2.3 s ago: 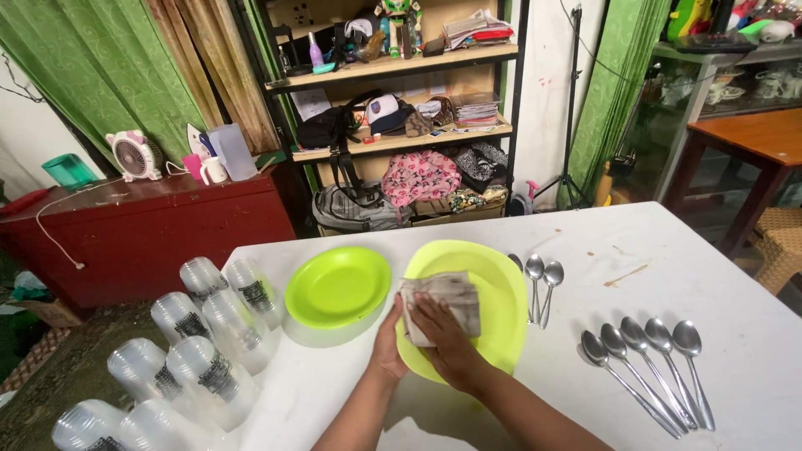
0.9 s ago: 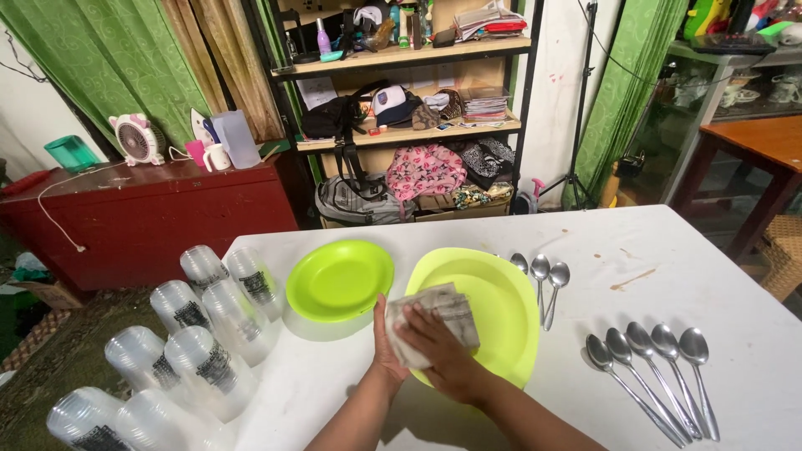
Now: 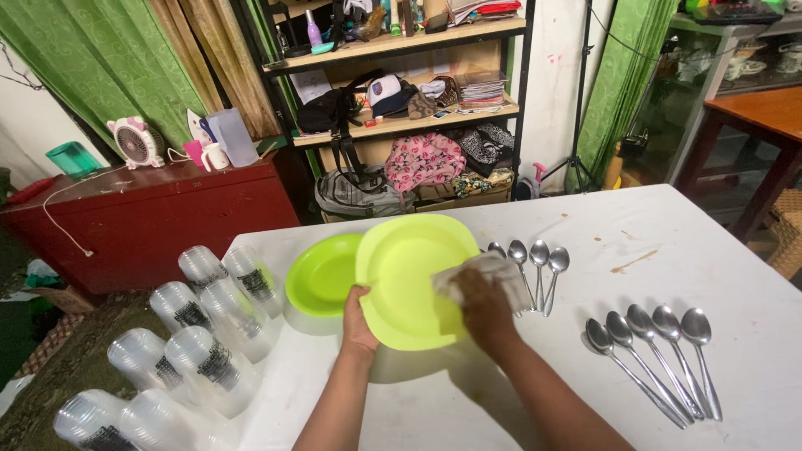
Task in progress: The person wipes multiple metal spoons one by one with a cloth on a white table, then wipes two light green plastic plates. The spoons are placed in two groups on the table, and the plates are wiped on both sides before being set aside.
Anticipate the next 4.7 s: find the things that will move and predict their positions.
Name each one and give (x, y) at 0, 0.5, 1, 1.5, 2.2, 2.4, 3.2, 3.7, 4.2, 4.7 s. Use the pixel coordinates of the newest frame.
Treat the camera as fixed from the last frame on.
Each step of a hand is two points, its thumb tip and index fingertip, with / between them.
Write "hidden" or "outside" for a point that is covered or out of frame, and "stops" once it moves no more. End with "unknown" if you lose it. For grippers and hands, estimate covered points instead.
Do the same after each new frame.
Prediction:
light green squarish plate: (420, 281) (461, 310) (497, 351) (479, 333) (482, 336) (478, 334) (441, 287) (413, 277) (497, 333) (469, 313)
grey wiping cloth: (482, 283) (523, 274) (473, 292) (529, 281) (529, 278) (508, 283) (424, 325) (486, 279) (537, 276) (447, 306)
left hand: (366, 290)/(378, 280) (409, 312)/(420, 286) (429, 331)/(447, 315) (422, 324)/(437, 291) (424, 325)/(440, 290) (422, 311)/(434, 287) (373, 292)/(387, 289) (353, 280)/(370, 276) (426, 299)/(440, 301) (406, 294)/(412, 300)
right hand: (467, 303)/(456, 281) (494, 271)/(498, 252) (451, 310)/(432, 287) (487, 272)/(491, 250) (489, 273)/(487, 247) (468, 291)/(464, 262) (430, 373)/(391, 352) (469, 311)/(448, 291) (495, 299)/(490, 256) (426, 355)/(405, 327)

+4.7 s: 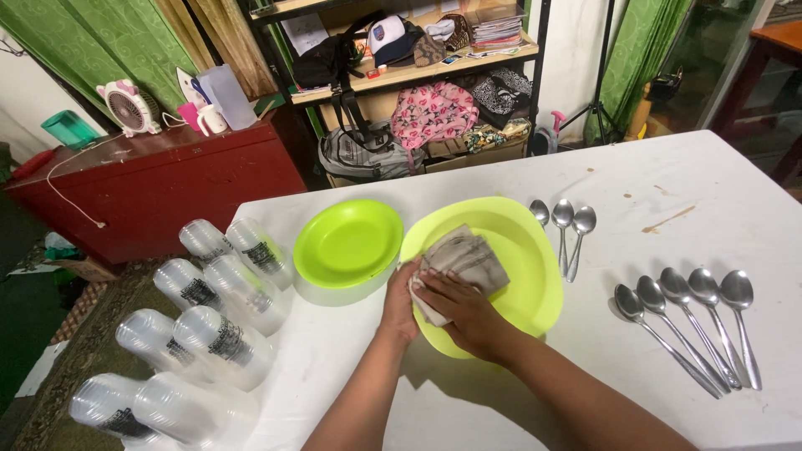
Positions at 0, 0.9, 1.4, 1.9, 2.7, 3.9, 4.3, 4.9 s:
light green squarish plate: (482, 276) (447, 264) (482, 299) (432, 253) (426, 272) (422, 315) (507, 343) (433, 327)
grey wiping cloth: (459, 269) (549, 237) (558, 244) (507, 249) (521, 255) (493, 300) (434, 333) (502, 312)
left hand: (415, 257)/(421, 263) (387, 258)/(394, 255) (420, 290)/(428, 268) (373, 270)/(371, 251) (378, 313)/(387, 297) (347, 344)/(368, 322) (427, 385)/(424, 355) (352, 355)/(378, 332)
right hand: (437, 319)/(415, 292) (521, 260)/(543, 224) (482, 263)/(495, 216) (496, 253)/(496, 236) (497, 275)/(500, 269) (481, 324)/(467, 305) (427, 359)/(406, 335) (494, 341)/(470, 318)

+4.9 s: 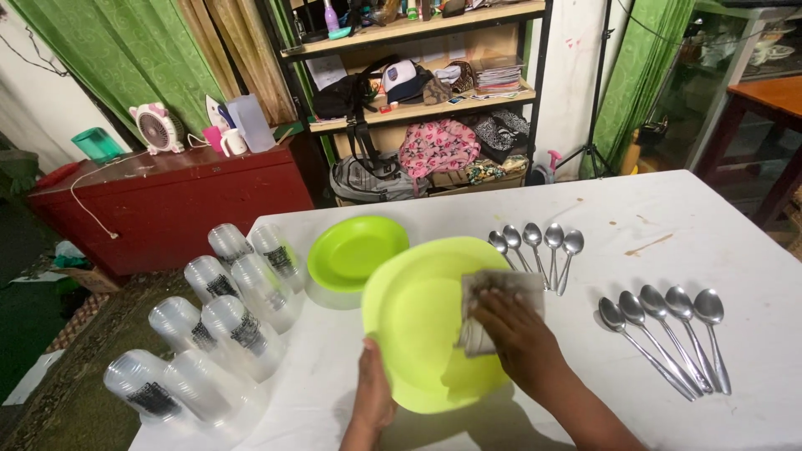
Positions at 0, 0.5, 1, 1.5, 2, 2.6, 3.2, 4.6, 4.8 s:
light green squarish plate: (439, 323) (440, 319) (494, 378) (450, 337) (445, 299) (436, 307) (471, 332) (453, 318) (449, 301)
grey wiping cloth: (501, 307) (449, 375) (488, 318) (554, 316) (521, 318) (519, 336) (564, 300) (553, 308) (506, 352)
left hand: (365, 344)/(387, 328) (367, 335)/(388, 324) (420, 394)/(442, 350) (384, 375)/(385, 342) (423, 364)/(398, 335) (396, 339)/(402, 335) (401, 339)/(410, 327) (394, 332)/(403, 325) (416, 338)/(417, 332)
right hand: (494, 334)/(473, 312) (470, 411)/(434, 398) (457, 362)/(463, 321) (525, 328)/(525, 320) (492, 343)/(491, 351) (493, 351)/(489, 340) (547, 320)/(537, 298) (533, 334)/(518, 321) (476, 359)/(480, 352)

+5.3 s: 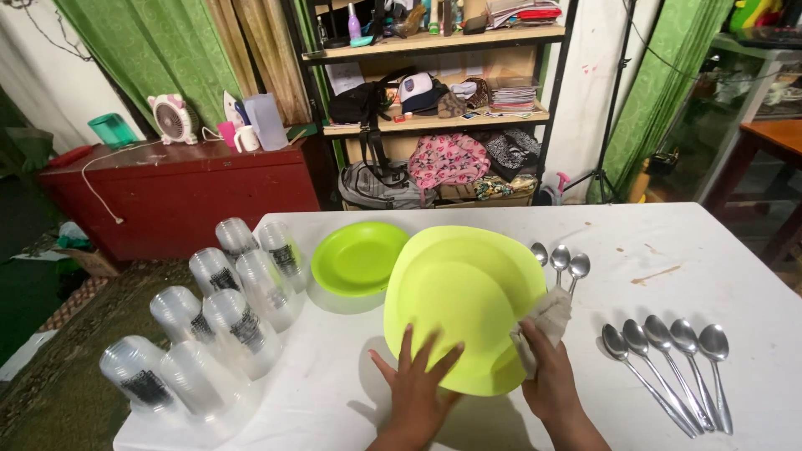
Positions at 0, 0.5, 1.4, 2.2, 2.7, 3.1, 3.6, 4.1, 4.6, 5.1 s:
light green squarish plate: (465, 309) (491, 329) (520, 355) (478, 332) (454, 343) (443, 325) (433, 317) (600, 213) (688, 253) (695, 258)
grey wiping cloth: (544, 323) (509, 322) (466, 362) (428, 391) (499, 295) (415, 390) (511, 334) (605, 251) (646, 272) (663, 253)
left hand: (463, 398)/(462, 348) (422, 349)/(451, 344) (430, 375)/(448, 376) (388, 354)/(417, 359) (380, 351)/(413, 333) (351, 353)/(383, 344) (351, 351)/(378, 337) (347, 323)/(355, 311) (352, 311)/(356, 307) (350, 280)/(335, 291)
right hand: (534, 327)/(514, 311) (481, 340)/(491, 306) (441, 383)/(442, 353) (409, 422)/(405, 391) (465, 322)/(479, 278) (405, 431)/(388, 397) (492, 339)/(510, 304) (617, 271)/(609, 244) (659, 287)/(650, 259) (681, 279)/(668, 244)

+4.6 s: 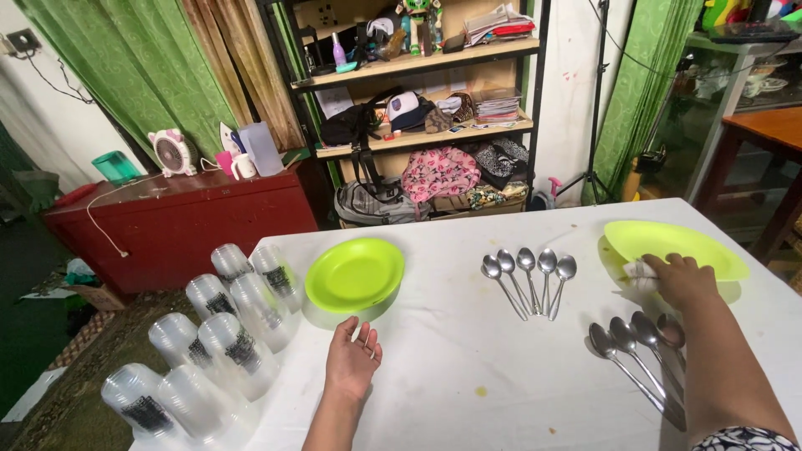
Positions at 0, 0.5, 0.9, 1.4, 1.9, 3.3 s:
grey wiping cloth: (640, 272) (652, 252) (578, 277) (511, 279) (536, 229) (537, 243)
round green plate: (355, 274) (359, 270) (358, 274) (354, 267) (442, 274) (493, 306)
left hand: (351, 322)/(355, 318) (349, 294)/(336, 305) (341, 300)/(320, 303) (326, 282)/(305, 273) (373, 287)/(382, 271) (424, 312)/(448, 303)
right hand: (654, 286)/(643, 259) (671, 276)/(656, 243) (595, 288)/(574, 261) (532, 294)/(507, 261) (510, 235)/(547, 209) (495, 265)/(513, 235)

